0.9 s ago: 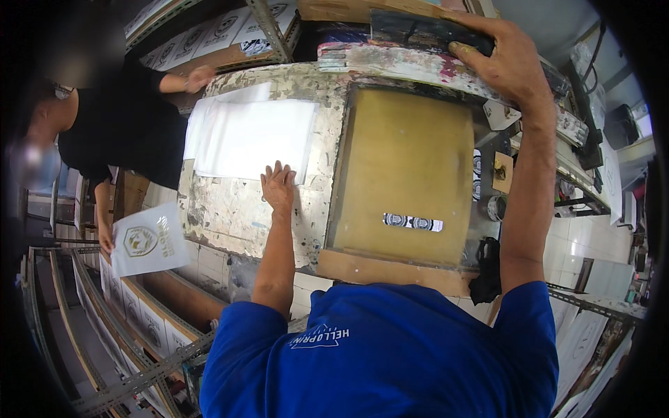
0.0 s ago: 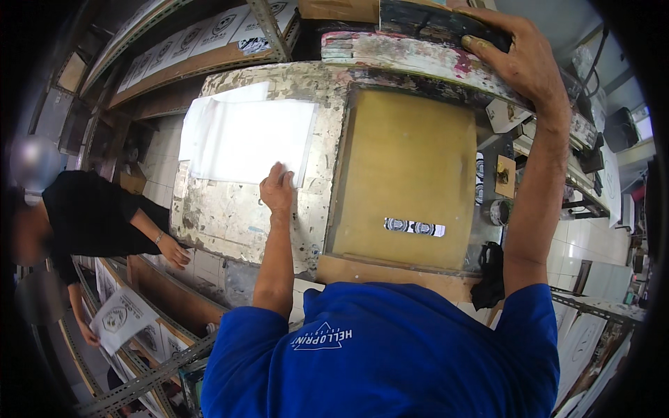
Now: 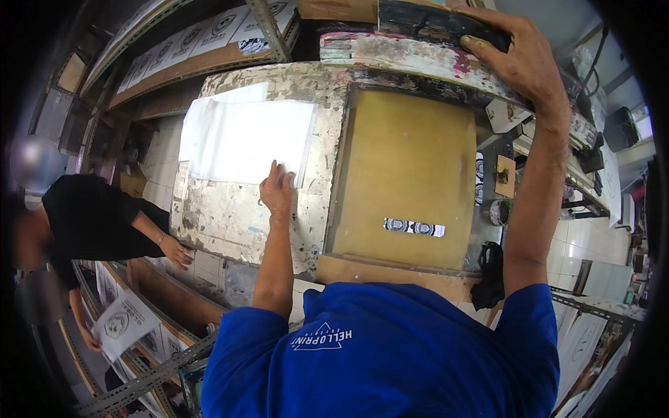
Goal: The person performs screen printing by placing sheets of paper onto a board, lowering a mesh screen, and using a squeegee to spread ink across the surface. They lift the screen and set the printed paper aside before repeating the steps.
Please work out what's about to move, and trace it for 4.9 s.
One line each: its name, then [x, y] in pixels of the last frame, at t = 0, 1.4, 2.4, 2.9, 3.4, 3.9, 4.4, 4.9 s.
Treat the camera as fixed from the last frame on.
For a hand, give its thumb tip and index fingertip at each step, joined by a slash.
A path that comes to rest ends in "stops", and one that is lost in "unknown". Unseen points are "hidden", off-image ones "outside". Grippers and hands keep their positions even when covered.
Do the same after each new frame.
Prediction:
white paper sheet: [254, 141] [417, 169] [418, 175] [429, 180] [416, 181] [405, 212] hidden hidden
paint-stained mesh screen frame: [439, 61] [457, 68] [446, 73] [439, 133] [451, 140] [435, 145] [418, 158] [418, 160]
black squeegee: [455, 26] hidden hidden [456, 96] [469, 100] [439, 176] [427, 114] [425, 110]
left hand: [287, 175]/[282, 170] [432, 204]/[436, 177] [361, 168]/[363, 152] [369, 172]/[319, 131] [420, 240]/[425, 220] [373, 212]/[319, 170] [368, 247]/[335, 213] [368, 247]/[336, 213]
right hand: [470, 40]/[463, 9] [473, 37]/[461, 16] [463, 35]/[460, 15] [463, 102]/[461, 67] [459, 107]/[460, 67] [442, 185]/[442, 155] [425, 118]/[418, 104] [417, 111]/[412, 100]

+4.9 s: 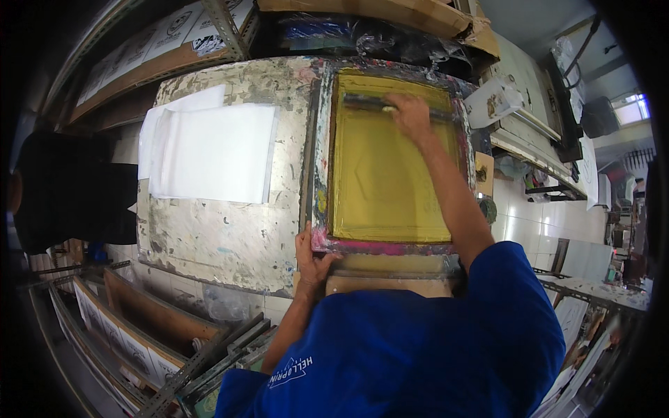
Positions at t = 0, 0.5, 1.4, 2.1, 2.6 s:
black squeegee: [399, 108] [405, 222] [400, 132] [402, 82] [402, 82]
right hand: [391, 109]/[385, 97] [402, 229]/[390, 210] [392, 141]/[386, 112] [391, 85]/[382, 53] [483, 95]/[505, 99]

